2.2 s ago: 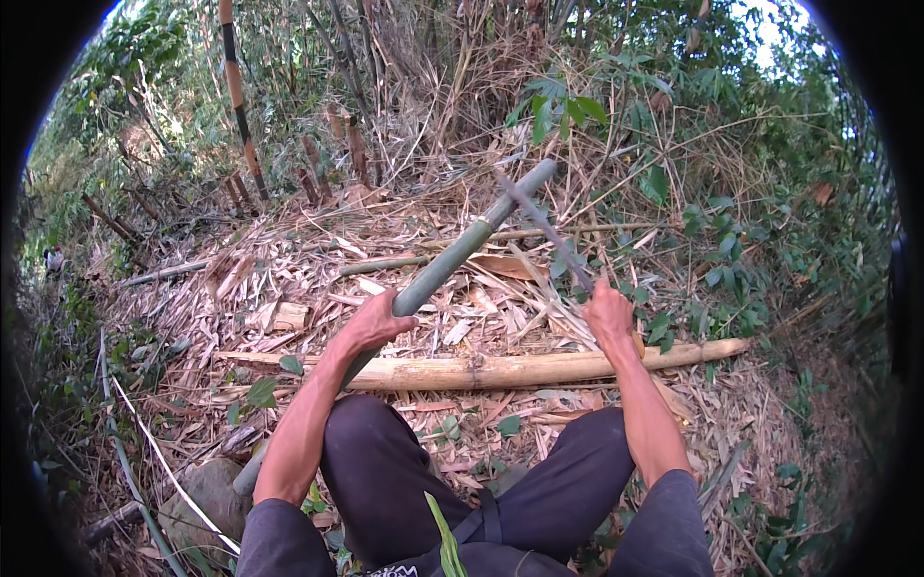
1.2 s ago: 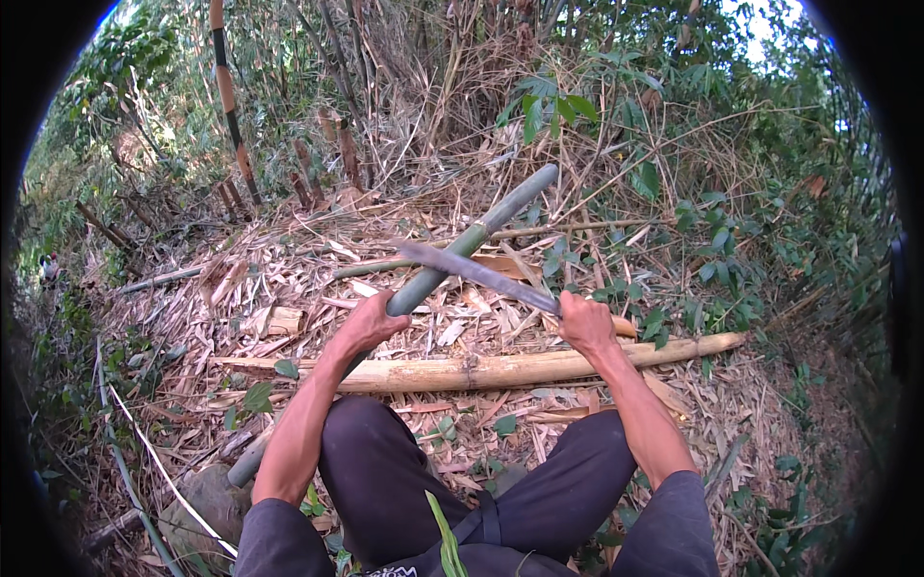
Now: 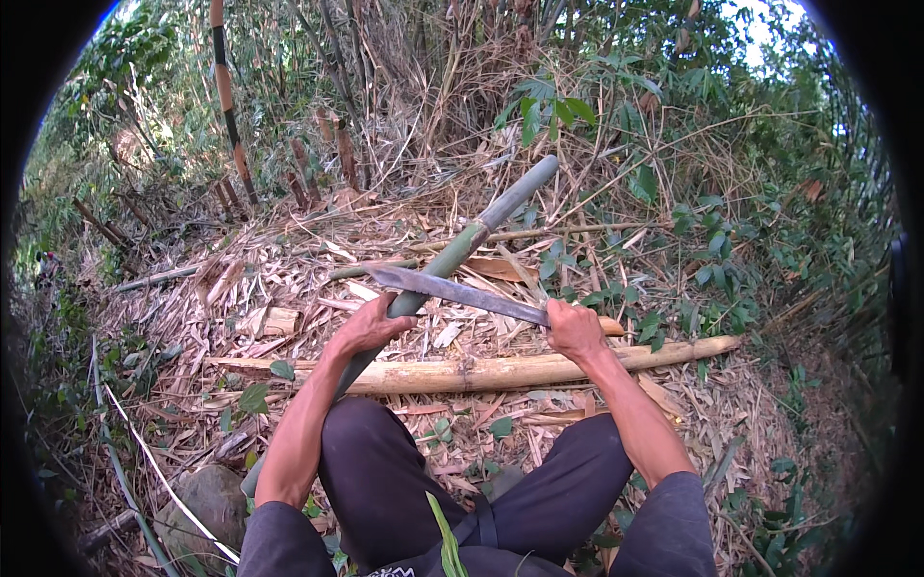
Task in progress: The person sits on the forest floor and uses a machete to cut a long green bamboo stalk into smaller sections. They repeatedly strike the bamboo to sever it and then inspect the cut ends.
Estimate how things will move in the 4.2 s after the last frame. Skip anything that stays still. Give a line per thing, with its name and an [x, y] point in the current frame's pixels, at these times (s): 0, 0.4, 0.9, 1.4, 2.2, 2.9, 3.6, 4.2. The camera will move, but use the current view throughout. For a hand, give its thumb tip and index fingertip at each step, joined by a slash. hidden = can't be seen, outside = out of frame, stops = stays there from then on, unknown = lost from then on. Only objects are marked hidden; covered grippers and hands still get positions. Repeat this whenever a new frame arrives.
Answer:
machete with wooden handle: [494, 303] [491, 301] [513, 288] [539, 258] [535, 257] [509, 284] [495, 299] [538, 253]
left hand: [413, 321]/[399, 309] [410, 318]/[399, 321] [418, 327]/[410, 313] [419, 318]/[414, 315] [417, 327]/[412, 322] [412, 331]/[406, 316] [402, 326]/[394, 308] [390, 317]/[383, 293]
right hand: [558, 308]/[562, 312] [557, 308]/[563, 314] [568, 310]/[570, 308] [579, 304]/[582, 302] [583, 290]/[586, 297] [566, 298]/[568, 301] [564, 304]/[566, 307] [580, 294]/[580, 296]

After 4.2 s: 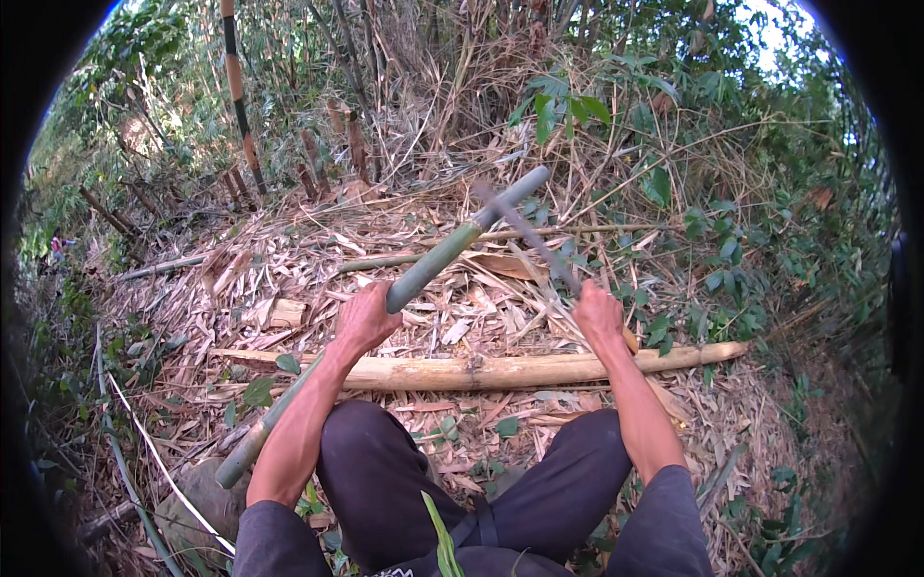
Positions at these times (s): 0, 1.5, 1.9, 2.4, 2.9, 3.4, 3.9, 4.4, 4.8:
green bamboo pole: [400, 294] [403, 290] [520, 240] [458, 266] [494, 283] [525, 318] [534, 340] [556, 345] [563, 346]
machete with wooden handle: [546, 252] [611, 235] [597, 235] [613, 255] [599, 280] [678, 305] [546, 380] [549, 378] [517, 400]
left hand: [395, 315]/[388, 291] [407, 310]/[400, 284] [505, 276]/[499, 237] [535, 267]/[538, 248] [315, 345]/[316, 298] [390, 397]/[381, 393] [479, 414]/[475, 409] [506, 438]/[506, 428] [507, 437]/[512, 432]
right hand: [587, 295]/[587, 297] [587, 267]/[589, 269] [597, 238]/[571, 240] [615, 244]/[605, 269] [607, 251]/[603, 275] [665, 298]/[665, 301] [575, 433]/[582, 422] [574, 436]/[578, 428] [568, 450]/[572, 442]

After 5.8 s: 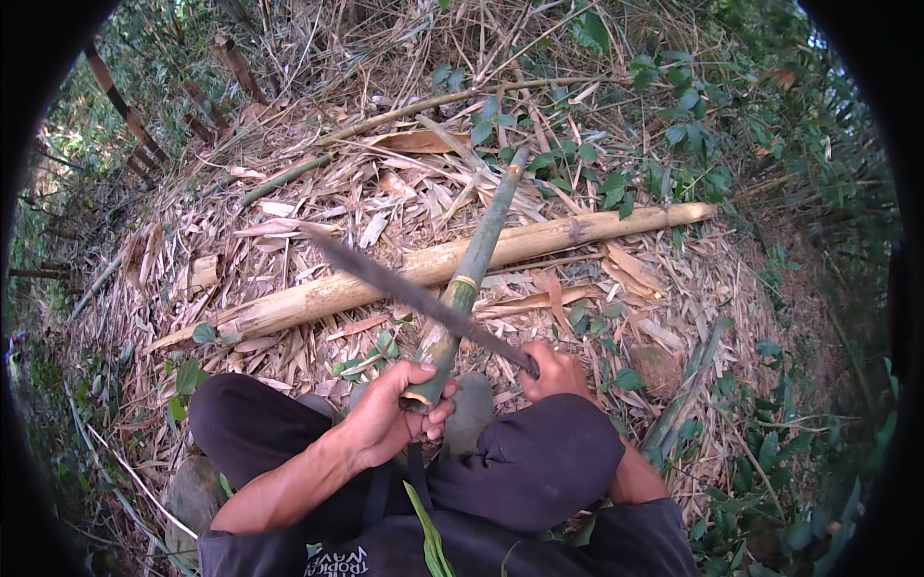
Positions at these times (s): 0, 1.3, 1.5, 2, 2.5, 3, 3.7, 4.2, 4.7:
machete with wooden handle: [440, 313] [469, 296] [501, 278] [455, 308] [492, 278] [472, 288] [433, 335] [454, 308] [454, 302]
left hand: [429, 364]/[445, 381] [397, 346]/[437, 360] [401, 339]/[442, 354] [402, 337]/[449, 366] [403, 348]/[441, 363] [409, 345]/[449, 372] [417, 355]/[450, 376] [403, 349]/[450, 365] [405, 353]/[449, 378]
right hand: [526, 368]/[530, 353] [524, 366]/[527, 353] [536, 346]/[540, 339] [524, 369]/[529, 358] [537, 350]/[539, 341] [530, 362]/[535, 351] [528, 378]/[529, 365] [527, 367]/[527, 356] [525, 354]/[527, 345]

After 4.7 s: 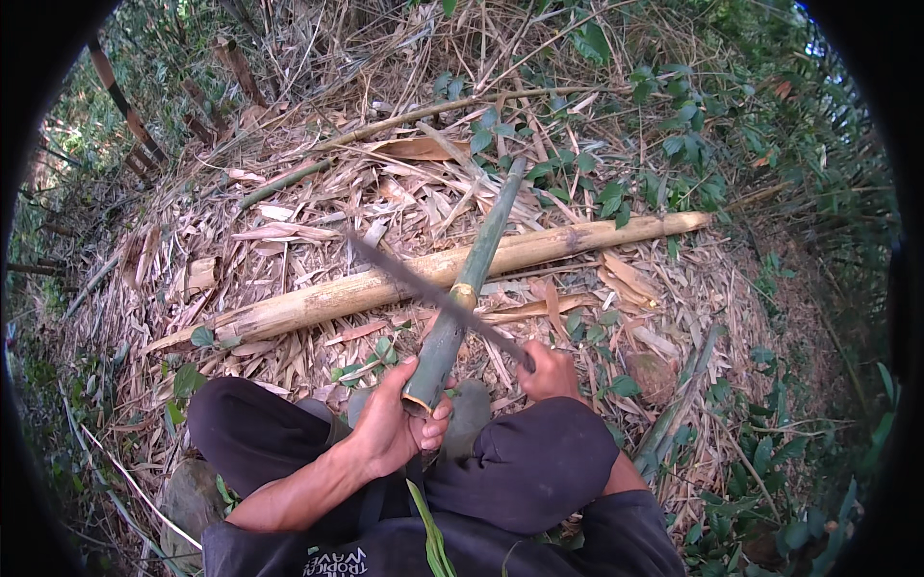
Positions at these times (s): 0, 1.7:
machete with wooden handle: [455, 309] [483, 286]

